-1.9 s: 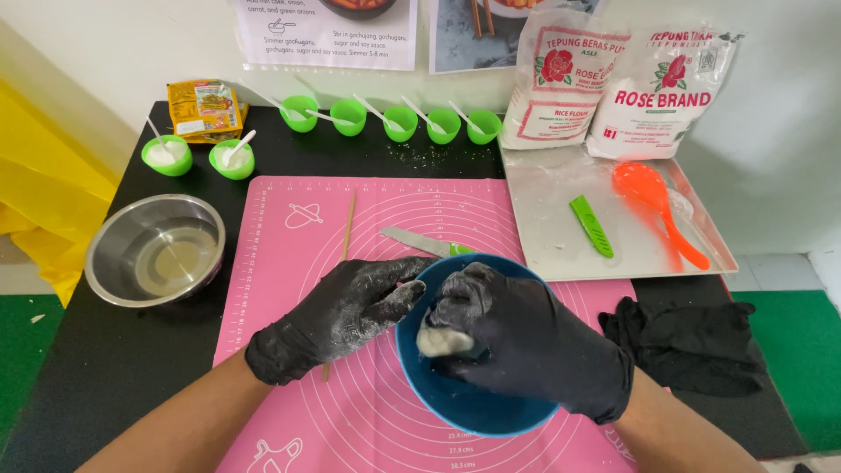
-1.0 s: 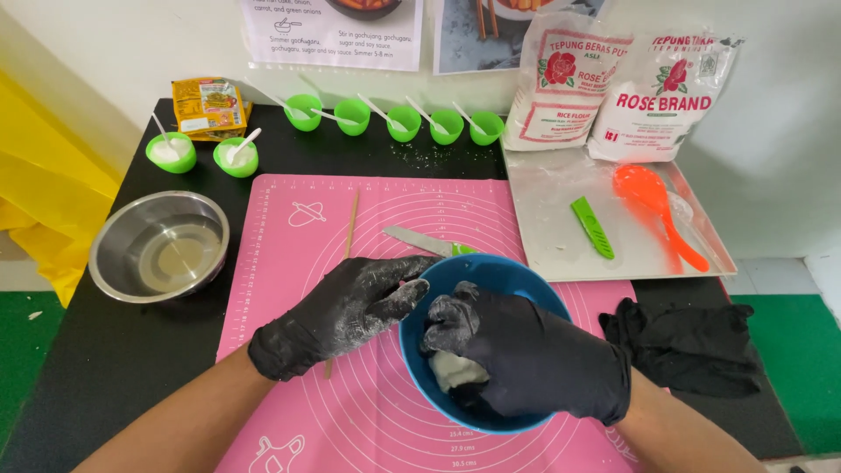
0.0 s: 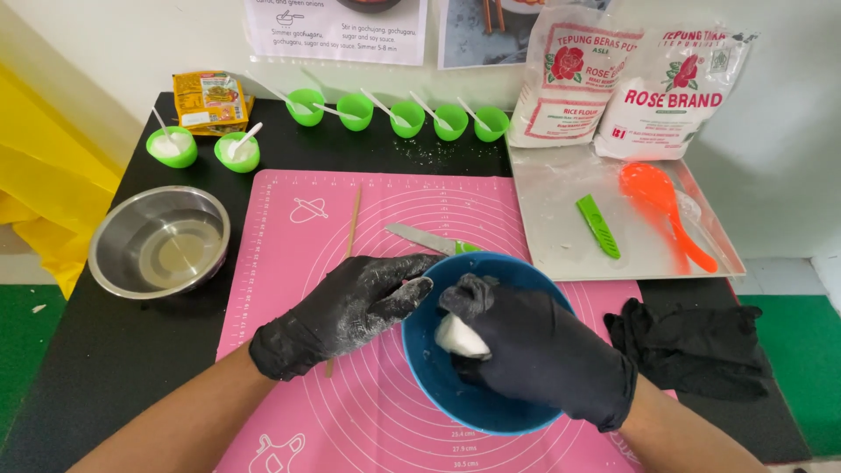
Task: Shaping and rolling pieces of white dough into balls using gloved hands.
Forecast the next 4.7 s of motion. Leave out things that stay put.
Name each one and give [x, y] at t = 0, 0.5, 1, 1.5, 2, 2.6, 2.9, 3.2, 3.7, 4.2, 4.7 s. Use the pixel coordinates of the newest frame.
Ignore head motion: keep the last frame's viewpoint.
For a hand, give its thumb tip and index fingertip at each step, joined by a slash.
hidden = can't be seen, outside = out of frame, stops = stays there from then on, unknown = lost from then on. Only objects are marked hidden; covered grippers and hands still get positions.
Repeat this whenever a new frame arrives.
white dough piece: [461, 338] [455, 360] [467, 357] [447, 337] [473, 370] [454, 352] [457, 375] [462, 370] [452, 333] [447, 333] [441, 336]
right hand: [452, 358]/[437, 298] [462, 375]/[422, 327] [460, 357]/[454, 340] [454, 364]/[428, 312] [454, 379]/[422, 335] [445, 375]/[423, 338] [450, 384]/[434, 365] [463, 377]/[450, 363] [451, 364]/[435, 312] [447, 334]/[420, 307] [430, 335]/[413, 322]

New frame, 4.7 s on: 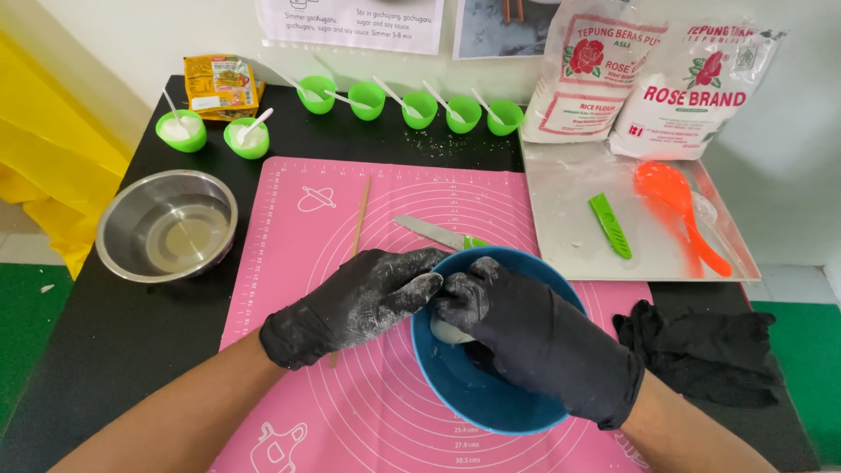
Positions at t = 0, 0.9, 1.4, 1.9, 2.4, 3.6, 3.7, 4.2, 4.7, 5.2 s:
white dough piece: [449, 330] [458, 324] [463, 347] [472, 312] [480, 318] [493, 227] [487, 219] [478, 227] [481, 260] [477, 273]
left hand: [431, 291]/[457, 271] [432, 292]/[458, 269] [433, 288]/[458, 272] [437, 296]/[448, 255] [447, 297]/[456, 253] [513, 288]/[510, 172] [509, 275]/[500, 169] [506, 297]/[477, 128] [482, 241]/[494, 180] [487, 313]/[473, 225]
right hand: [439, 329]/[422, 315] [455, 344]/[446, 284] [472, 369]/[437, 309] [462, 344]/[458, 278] [481, 309]/[460, 286] [539, 188]/[509, 160] [529, 193]/[500, 165] [498, 199]/[481, 175] [469, 278]/[481, 204] [543, 243]/[499, 201]

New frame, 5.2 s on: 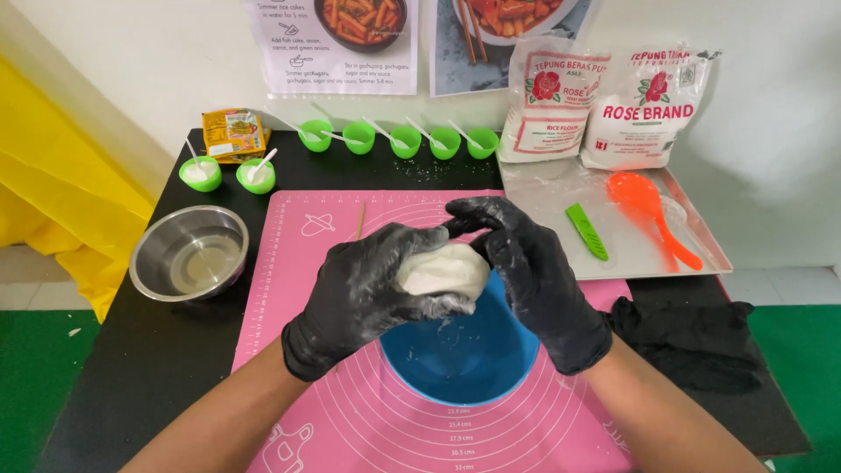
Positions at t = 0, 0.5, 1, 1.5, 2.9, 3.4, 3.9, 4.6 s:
white dough piece: [444, 272] [450, 271] [451, 249] [464, 253] [446, 274] [459, 283] [455, 276] [462, 274]
left hand: [456, 307]/[437, 232] [462, 315]/[441, 217] [447, 286]/[448, 216] [467, 314]/[450, 200] [461, 293]/[437, 217] [447, 278]/[455, 248] [449, 274]/[431, 250] [453, 277]/[434, 254]
right hand: [489, 239]/[456, 210] [437, 271]/[439, 243] [493, 240]/[474, 202] [473, 251]/[469, 222] [437, 306]/[449, 241] [441, 301]/[456, 253] [434, 296]/[442, 249] [449, 293]/[443, 254]

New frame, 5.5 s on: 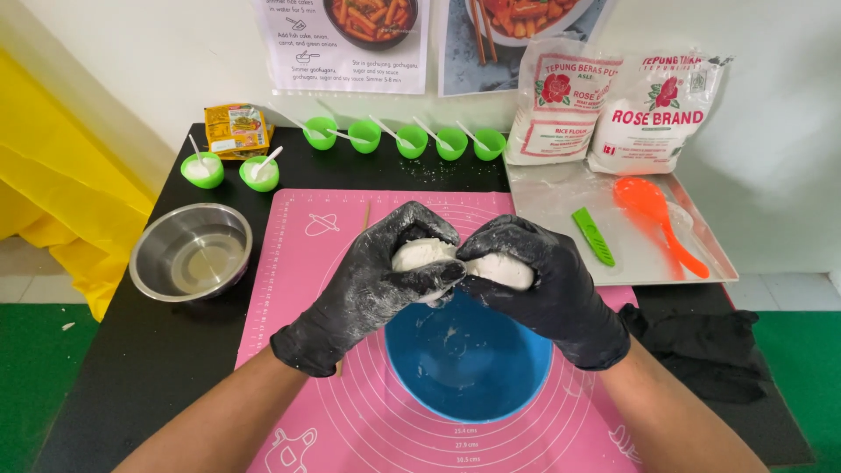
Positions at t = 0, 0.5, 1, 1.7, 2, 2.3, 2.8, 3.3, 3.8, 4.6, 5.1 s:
white dough piece: [501, 271] [510, 251] [515, 262] [494, 251] [530, 277] [520, 268] [519, 268] [501, 255] [488, 258] [513, 249] [533, 283]
white dough piece: [423, 258] [408, 243] [401, 253] [410, 233] [394, 258] [400, 268] [400, 255] [426, 255] [421, 257] [400, 251] [396, 286]
left hand: [459, 287]/[459, 252] [444, 250]/[442, 227] [455, 254]/[437, 276] [397, 212]/[419, 194] [394, 207]/[425, 226] [402, 218]/[431, 243] [402, 204]/[431, 222] [465, 262]/[467, 235] [464, 259]/[462, 244] [424, 202]/[441, 209] [421, 220]/[427, 265]
right hand: [461, 282]/[468, 251] [478, 252]/[483, 228] [483, 263]/[476, 248] [530, 223]/[485, 196] [515, 224]/[482, 205] [509, 229]/[484, 192] [515, 219]/[491, 208] [465, 277]/[484, 216] [448, 283]/[467, 220] [494, 252]/[481, 203] [513, 231]/[506, 232]

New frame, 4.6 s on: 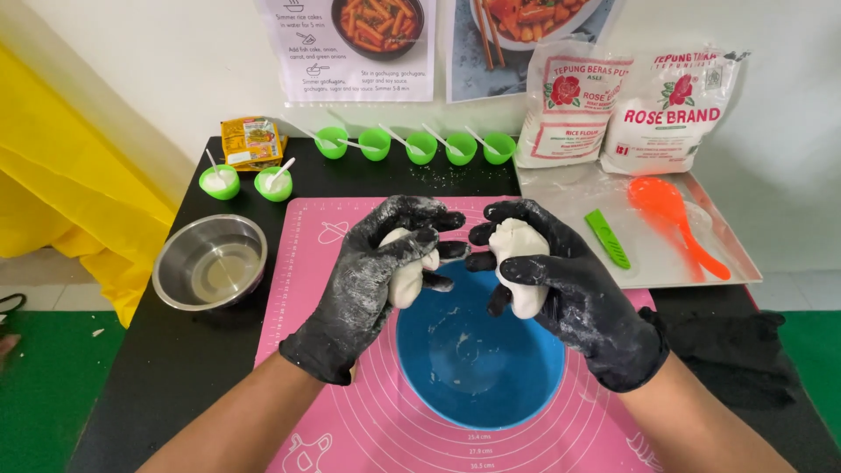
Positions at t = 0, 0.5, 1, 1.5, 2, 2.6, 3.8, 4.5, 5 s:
white dough piece: [520, 263] [541, 296] [528, 256] [509, 245] [544, 216] [569, 123] [517, 147] [522, 200] [566, 191]
white dough piece: [406, 267] [403, 301] [396, 265] [435, 244] [443, 204] [428, 149] [403, 119] [420, 136] [381, 182]
left hand: [429, 218]/[446, 224] [427, 235]/[434, 280] [393, 210]/[427, 247] [445, 210]/[443, 188] [461, 121]/[462, 177] [450, 138]/[420, 103] [411, 92]/[420, 68] [399, 115]/[411, 78] [359, 115]/[397, 118]
right hand: [501, 266]/[487, 216] [520, 244]/[513, 246] [547, 217]/[512, 214] [526, 223]/[508, 189] [544, 167]/[522, 159] [573, 142]/[571, 67] [534, 162]/[521, 96] [569, 164]/[549, 112] [620, 131]/[540, 138]

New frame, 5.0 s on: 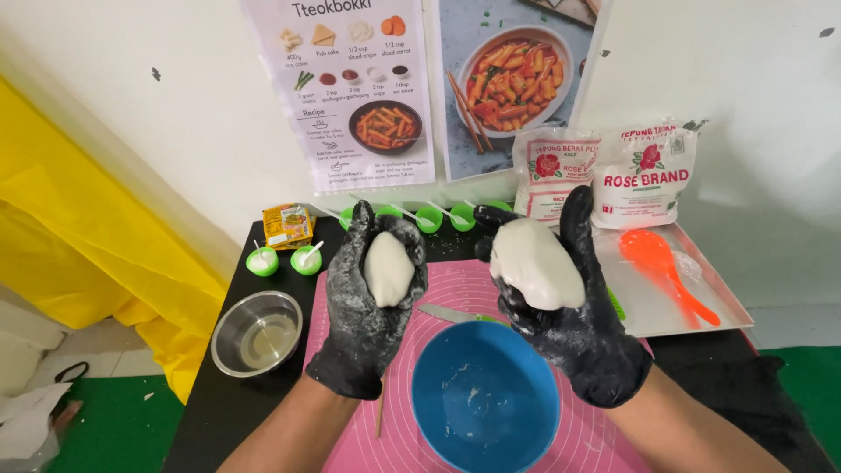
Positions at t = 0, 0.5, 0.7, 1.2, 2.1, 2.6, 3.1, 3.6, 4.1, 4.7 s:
white dough piece: [536, 264] [542, 338] [548, 310] [516, 282] hidden hidden [433, 291] [506, 264] [455, 323] [505, 266]
white dough piece: [388, 268] [406, 245] [405, 258] [390, 250] hidden hidden hidden [457, 296] [464, 302] [470, 309]
left hand: [369, 220]/[398, 219] [369, 229]/[391, 193] [379, 227]/[396, 201] [368, 218]/[379, 210] [485, 279]/[490, 273] [486, 297]/[489, 281] [480, 299]/[483, 277] [483, 273]/[490, 276] [464, 278]/[480, 259] [462, 259]/[465, 241]
right hand: [573, 215]/[510, 224] [573, 219]/[501, 267] [570, 216]/[513, 261] [515, 241]/[505, 238] [403, 371]/[383, 325] [400, 390]/[372, 350] [435, 310]/[426, 261] [514, 233]/[491, 230] [449, 309]/[425, 284] [499, 235]/[481, 231]

